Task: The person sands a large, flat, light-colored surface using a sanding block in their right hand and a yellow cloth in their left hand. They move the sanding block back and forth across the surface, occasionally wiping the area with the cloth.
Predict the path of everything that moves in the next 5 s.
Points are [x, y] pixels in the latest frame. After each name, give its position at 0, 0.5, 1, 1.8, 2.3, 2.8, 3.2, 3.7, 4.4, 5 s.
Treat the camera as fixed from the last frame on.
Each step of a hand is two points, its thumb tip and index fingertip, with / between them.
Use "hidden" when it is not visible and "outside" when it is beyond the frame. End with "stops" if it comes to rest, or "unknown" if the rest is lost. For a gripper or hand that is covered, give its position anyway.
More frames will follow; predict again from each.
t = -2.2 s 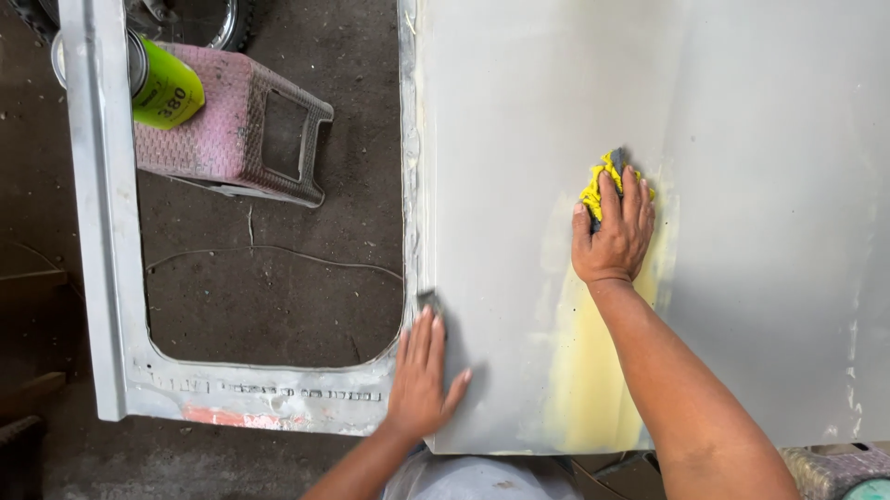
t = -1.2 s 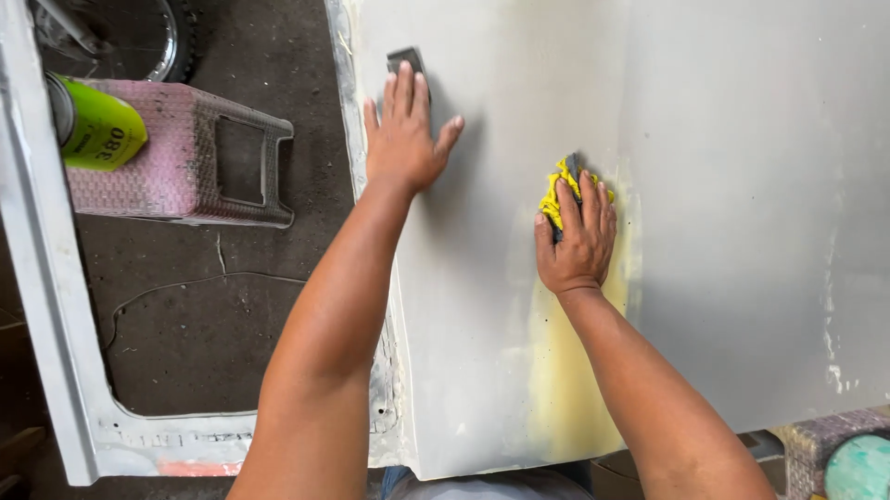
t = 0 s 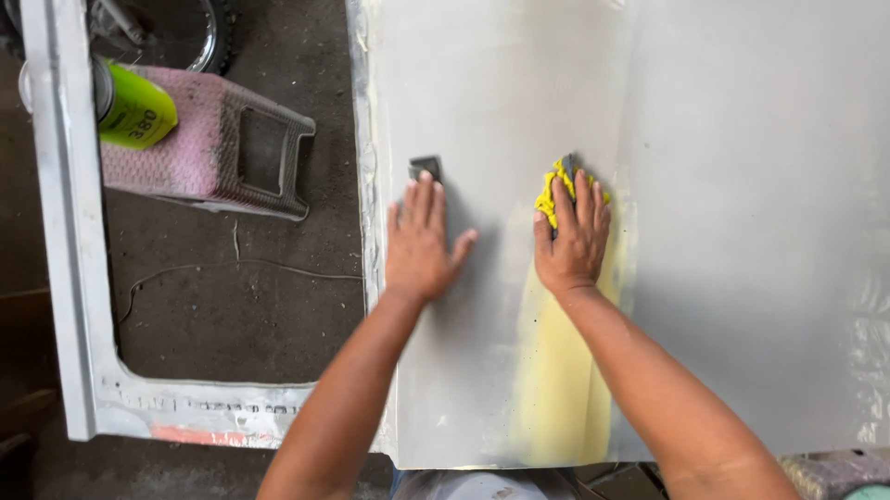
black sanding block: [426, 172] [408, 267] [549, 167] [421, 53] [416, 16] [408, 11] [661, 26] [515, 58] [602, 121] [546, 119]
yellow and grey cloth: [565, 192] [425, 173] [666, 154] [670, 152] [678, 149] [676, 149] [681, 158] [673, 151] stops
left hand: [477, 249]/[447, 197] [460, 317]/[426, 276] [559, 229]/[531, 168] [505, 105]/[450, 60] [494, 66]/[442, 23] [492, 51]/[443, 13] [678, 105]/[646, 36] [569, 145]/[522, 77] [612, 196]/[582, 126] [568, 198]/[543, 137]
right hand: [540, 211]/[559, 175] [441, 202]/[422, 174] [631, 175]/[662, 142] stops

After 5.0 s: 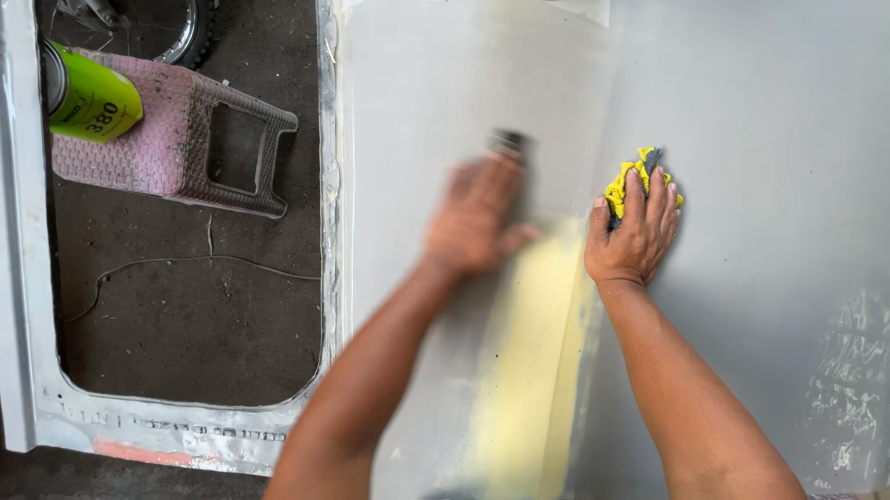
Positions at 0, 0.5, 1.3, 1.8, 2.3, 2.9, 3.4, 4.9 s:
black sanding block: [509, 146] [551, 191] [339, 177] [357, 166] [387, 288] [359, 347] [359, 372] [415, 317]
yellow and grey cloth: [640, 183] [638, 185] [642, 179] [634, 185] [611, 138] [450, 271] [421, 373] [458, 414]
left hand: [528, 231]/[506, 164] [556, 269]/[531, 196] [419, 220]/[364, 181] [438, 219]/[389, 171] [421, 358]/[392, 298] [391, 418]/[365, 364] [389, 437]/[368, 381] [429, 384]/[423, 330]
right hand: [599, 205]/[634, 172] [598, 204]/[633, 171] [598, 202]/[633, 168] [599, 204]/[634, 170] [579, 159]/[601, 128] [456, 296]/[441, 271] [414, 401]/[402, 367] [442, 444]/[441, 413]

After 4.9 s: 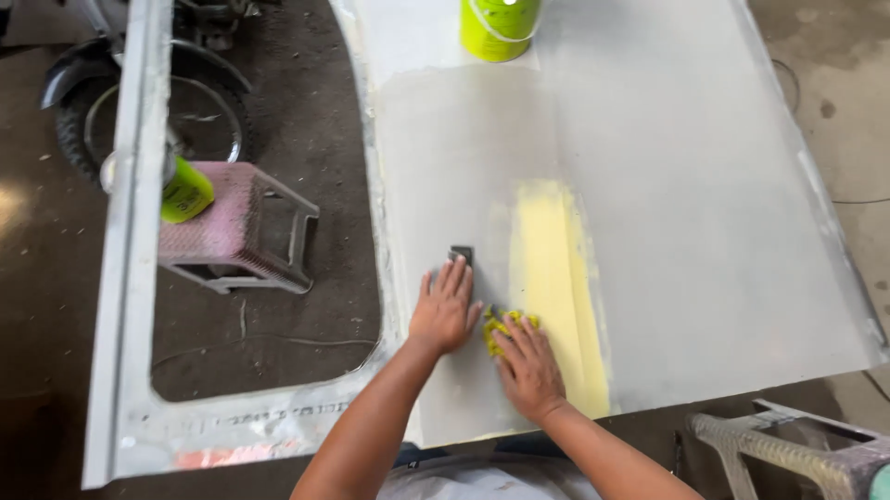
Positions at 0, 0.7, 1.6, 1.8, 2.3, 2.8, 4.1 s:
black sanding block: [460, 258] [500, 182] [520, 281] [497, 182] [493, 246] [506, 329] [498, 334]
yellow and grey cloth: [509, 329] [578, 260] [580, 254] [580, 258] [578, 256] [571, 258] [434, 295]
left hand: [481, 310]/[468, 272] [529, 233]/[505, 197] [540, 327]/[523, 277] [529, 236]/[504, 198] [522, 302]/[497, 259] [523, 387]/[509, 337] [457, 315]/[442, 281]
right hand: [501, 360]/[495, 331] [571, 288]/[573, 260] [571, 284]/[572, 255] [572, 286]/[574, 257] [569, 285]/[571, 256] [561, 288]/[561, 261] [520, 351]/[498, 333]

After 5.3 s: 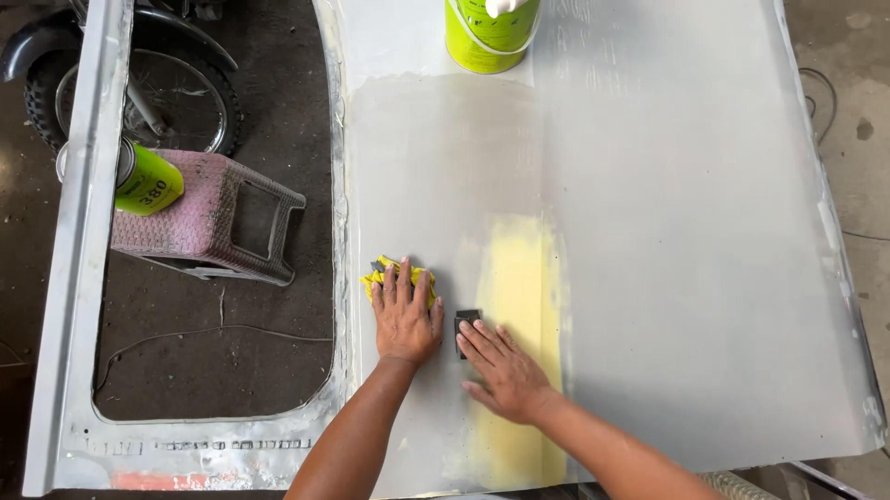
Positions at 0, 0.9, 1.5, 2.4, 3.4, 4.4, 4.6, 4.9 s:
black sanding block: [469, 331] [536, 184] [541, 185] [534, 269] [479, 224] [447, 294] [451, 289] [448, 334]
yellow and grey cloth: [398, 282] [399, 282] [400, 281] [399, 277] [397, 282] [405, 311] stops
left hand: [437, 301]/[425, 271] [438, 305]/[425, 272] [439, 303]/[425, 271] [439, 303]/[424, 270] [436, 309]/[425, 274] [438, 318]/[413, 261] [434, 318]/[411, 263] [426, 350]/[411, 311]
right hand: [467, 358]/[467, 314] [510, 225]/[529, 186] [508, 230]/[531, 189] [508, 305]/[527, 260] [467, 262]/[470, 231] [446, 308]/[442, 260] [446, 312]/[443, 274] [456, 369]/[447, 340]

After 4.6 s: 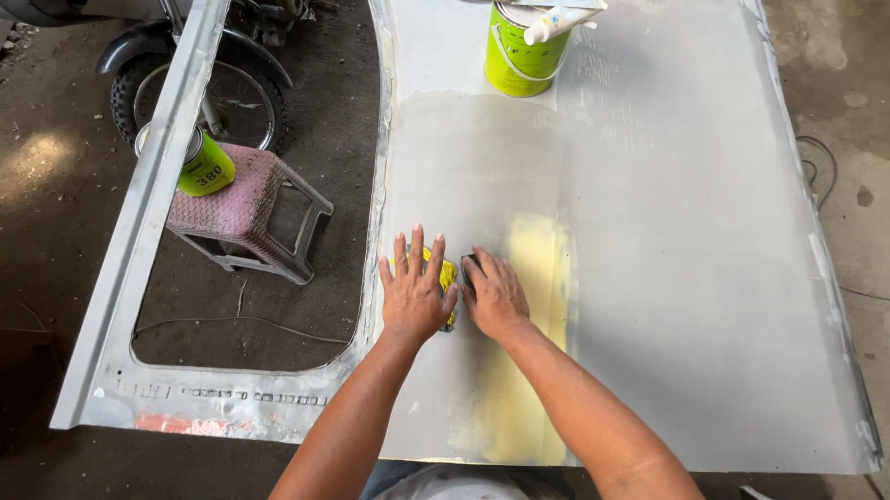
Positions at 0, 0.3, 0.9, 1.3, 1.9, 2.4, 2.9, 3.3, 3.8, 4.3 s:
black sanding block: [470, 268] [463, 311] [471, 279] [492, 220] [504, 205] [504, 202] [510, 207] [474, 280] [481, 284] [479, 289]
left hand: [454, 289]/[439, 237] [442, 324]/[431, 287] [442, 322]/[432, 294] [443, 312]/[434, 282] [443, 311]/[437, 284] [442, 311]/[436, 285] [443, 313]/[439, 286] [442, 313]/[438, 285] [444, 315]/[440, 287] [449, 325]/[438, 289]
right hand: [464, 288]/[465, 253] [467, 343]/[462, 315] [471, 315]/[470, 283] [486, 254]/[489, 225] [502, 237]/[498, 210] [500, 239]/[494, 213] [516, 236]/[503, 213] [476, 296]/[476, 277] [480, 297]/[485, 280] [482, 303]/[490, 290]

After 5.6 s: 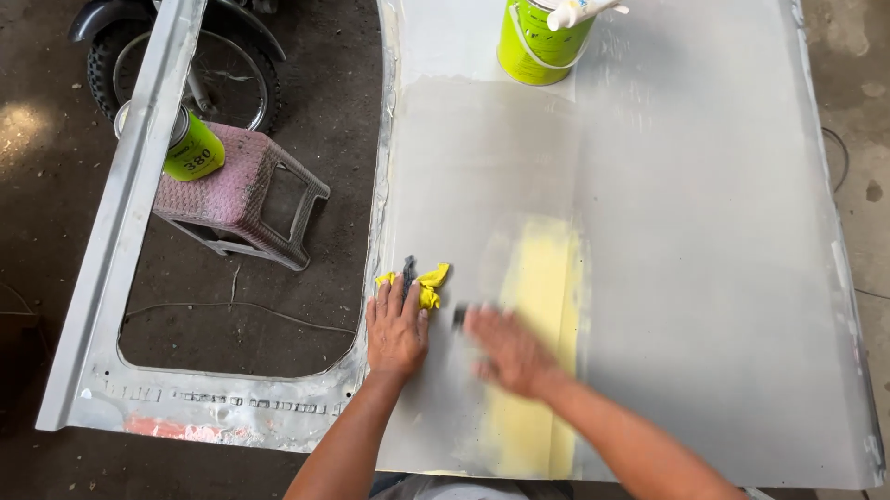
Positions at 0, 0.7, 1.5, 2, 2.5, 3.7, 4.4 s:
black sanding block: [464, 317] [512, 199] [466, 299] [464, 359] [463, 331] [454, 360] [491, 374]
yellow and grey cloth: [413, 285] [417, 288] [415, 293] [415, 296] [417, 296] [415, 294] [443, 320]
left hand: [422, 312]/[413, 282] [428, 319]/[421, 289] [428, 324]/[424, 294] [428, 327]/[424, 296] [428, 324]/[423, 294] [427, 323]/[423, 293] [458, 349]/[454, 315]
right hand: [475, 354]/[472, 312] [492, 249]/[503, 210] [484, 329]/[478, 291] [477, 393]/[470, 347] [467, 363]/[465, 318] [465, 396]/[462, 349] [495, 411]/[492, 371]

